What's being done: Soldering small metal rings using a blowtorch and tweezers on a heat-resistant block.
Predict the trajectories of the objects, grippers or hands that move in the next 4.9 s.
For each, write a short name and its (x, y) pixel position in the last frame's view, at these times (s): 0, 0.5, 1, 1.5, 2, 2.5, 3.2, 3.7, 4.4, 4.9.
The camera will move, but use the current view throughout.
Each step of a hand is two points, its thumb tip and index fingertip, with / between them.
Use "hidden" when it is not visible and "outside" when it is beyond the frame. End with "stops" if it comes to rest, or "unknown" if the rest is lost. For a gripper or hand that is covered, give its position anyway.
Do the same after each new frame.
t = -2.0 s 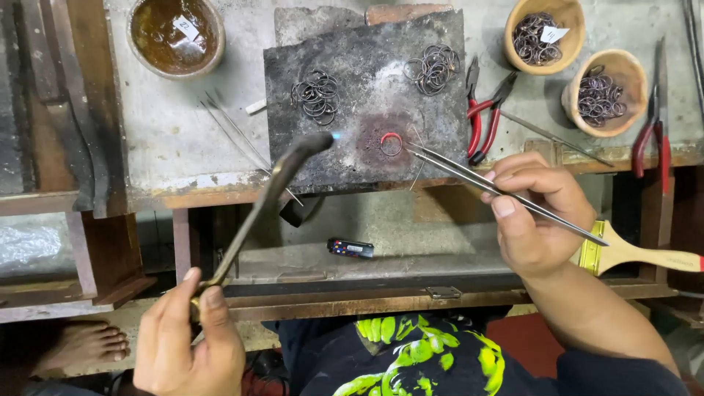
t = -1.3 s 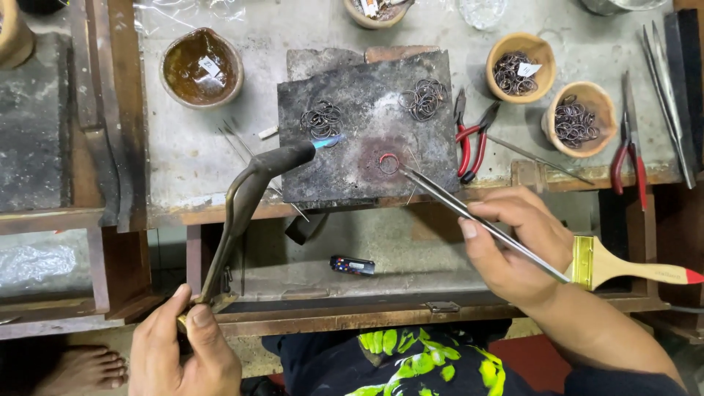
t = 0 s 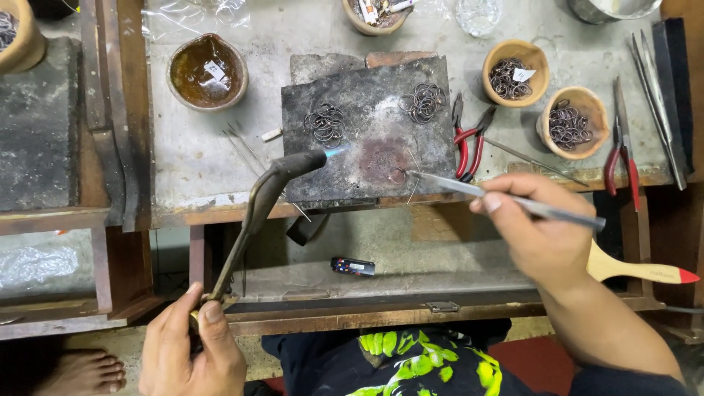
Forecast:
gas blowtorch: (253, 218) (276, 218) (276, 216) (277, 214) (264, 213) (214, 212) (214, 224) (285, 226) (272, 222) (309, 234)
long steel tweezers: (506, 200) (496, 183) (503, 190) (521, 185) (531, 168) (487, 191) (430, 186) (513, 185) (489, 160) (514, 193)
small metal ring: (397, 176) (411, 185) (417, 195) (444, 183) (440, 105) hidden hidden hidden hidden hidden
small metal ring: hidden hidden hidden hidden hidden hidden (339, 162) (391, 174) (384, 169) (384, 169)
small metal ring: hidden hidden hidden hidden hidden hidden (338, 145) (370, 140) stops
left hand: (208, 301)/(194, 285) (226, 295)/(212, 280) (227, 293)/(213, 278) (228, 291)/(215, 275) (218, 293)/(203, 279) (180, 307)/(161, 292) (174, 316)/(162, 303) (223, 300)/(212, 284) (216, 302)/(203, 286) (252, 291)/(236, 283)
right hand: (488, 196)/(483, 185) (504, 183)/(494, 175) (523, 194)/(513, 183) (527, 187)/(513, 176) (530, 168)/(527, 151) (466, 190)/(473, 175) (404, 191)/(405, 178) (488, 188)/(487, 178) (470, 154)/(466, 144) (503, 194)/(509, 186)

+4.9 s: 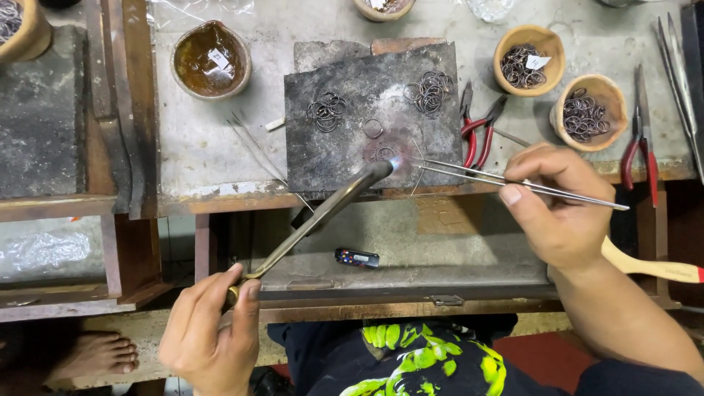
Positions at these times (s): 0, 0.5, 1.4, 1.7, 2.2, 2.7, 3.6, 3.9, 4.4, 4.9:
gas blowtorch: (310, 223) (292, 222) (299, 219) (278, 216) (232, 215) (290, 214) (299, 220) stops
long steel tweezers: (520, 185) (498, 179) (510, 197) (475, 205) (488, 156) (513, 192) (485, 198) stops
left hand: (253, 279)/(237, 271) (234, 287)/(221, 275) (238, 283)/(226, 272) (217, 290)/(208, 274) (184, 302)/(176, 287) (229, 286)/(216, 270) (242, 288)/(227, 278) (244, 291)/(232, 276) (246, 285)/(233, 271) (243, 285)/(231, 272)
right hand: (508, 186)/(515, 177) (489, 179)/(496, 172) (500, 194)/(506, 189) (464, 209)/(469, 195) (476, 157)/(475, 146) (507, 186)/(505, 176) (488, 205)/(495, 198) (480, 205)/(489, 198) (477, 204)/(485, 199) (482, 201)/(491, 196)

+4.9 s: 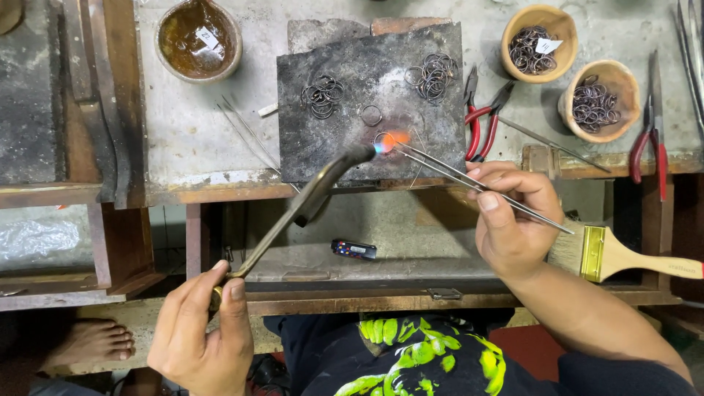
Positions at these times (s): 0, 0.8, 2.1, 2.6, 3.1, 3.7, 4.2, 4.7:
gas blowtorch: (295, 209) (279, 210) (284, 212) (283, 209) (303, 211) stops
long steel tweezers: (484, 189) (505, 198) (502, 182) (497, 177) (496, 177) (497, 176) (532, 177) (538, 184)
thin solder wire: (424, 160) (424, 160) (413, 180) (407, 171) (406, 170) (409, 168) (433, 142) (429, 152)
left hand: (234, 279)/(221, 265) (224, 282)/(211, 272) (229, 284)/(215, 270) (226, 282)/(214, 266) (242, 277)/(229, 263) (246, 274)/(232, 260) stops
right hand: (486, 194)/(495, 189) (502, 196)/(511, 193) (505, 185)/(507, 174) (501, 179)/(502, 170) (499, 177)/(500, 169) (503, 176)/(503, 168) (529, 176)/(534, 168) (541, 185)/(542, 173)

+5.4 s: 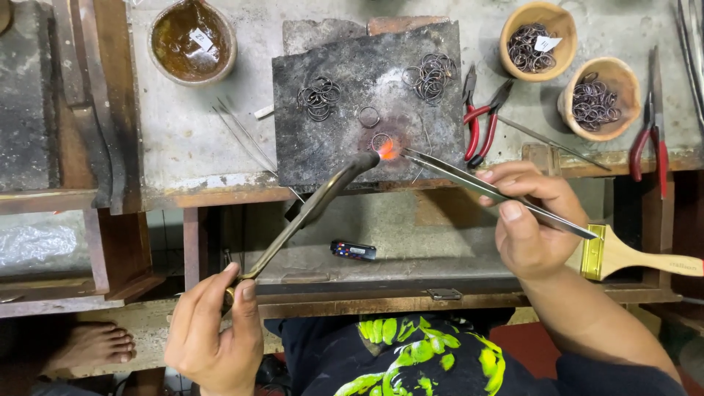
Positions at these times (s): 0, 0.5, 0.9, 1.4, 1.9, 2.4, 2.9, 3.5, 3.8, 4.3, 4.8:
gas blowtorch: (304, 215) (206, 204) (200, 212) (221, 213) (238, 207) (263, 203) (209, 206) (211, 207) (210, 206) (218, 203) (232, 201)
long steel tweezers: (500, 194) (496, 190) (479, 182) (489, 165) (487, 162) (494, 184) (495, 173) (497, 164) (501, 173) (528, 182) (517, 215)
small metal ring: (382, 144) (382, 144) (382, 144) (386, 141) (385, 141) (381, 146) (383, 146) (397, 165) (408, 176) (416, 171) (427, 136)
left hand: (247, 281)/(233, 269) (178, 300)/(170, 284) (171, 305)/(161, 290) (184, 299)/(175, 286) (193, 288)/(189, 278) (208, 283)/(201, 273) (168, 297)/(165, 285) (170, 296)/(164, 282) (172, 296)/(165, 282) (174, 293)/(170, 280) (184, 289)/(179, 276)
right hand: (508, 204)/(508, 188) (505, 196)/(504, 185) (479, 190)/(474, 178) (500, 162)/(490, 156) (499, 162)/(490, 154) (489, 190)/(487, 173) (482, 176)/(478, 160) (513, 161)/(499, 154) (520, 166)/(505, 161) (547, 184)/(534, 171) (514, 230)/(506, 215)

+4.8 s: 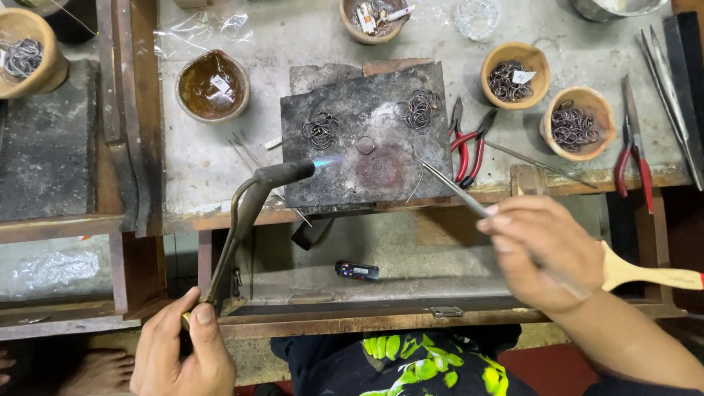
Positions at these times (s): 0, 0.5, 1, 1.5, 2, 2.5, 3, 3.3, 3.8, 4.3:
gas blowtorch: (244, 222) (259, 222) (278, 224) (278, 225) (269, 231) (305, 224) (287, 224) (307, 227) (300, 219) (313, 232)
long steel tweezers: (500, 228) (439, 252) (484, 208) (466, 232) (460, 207) (495, 190) (478, 198) (474, 183) (491, 191) (473, 186)
small metal ring: (417, 161) (384, 176) (384, 176) (384, 176) (363, 186) (378, 176) stops
left hand: (200, 302)/(196, 291) (213, 298)/(206, 287) (229, 293)/(221, 284) (228, 295)/(221, 287) (218, 302)/(211, 293) (248, 285)/(239, 276) (235, 291)/(224, 280) (246, 290)/(237, 281) (244, 289)/(232, 277) (250, 295)/(239, 282)
right hand: (498, 241)/(490, 228) (439, 268)/(435, 258) (480, 214)/(479, 197) (467, 238)/(460, 226) (451, 210)/(448, 200) (495, 192)/(487, 184) (474, 202)/(470, 193) (476, 185)/(468, 179) (502, 199)/(495, 189) (486, 195)/(480, 184)

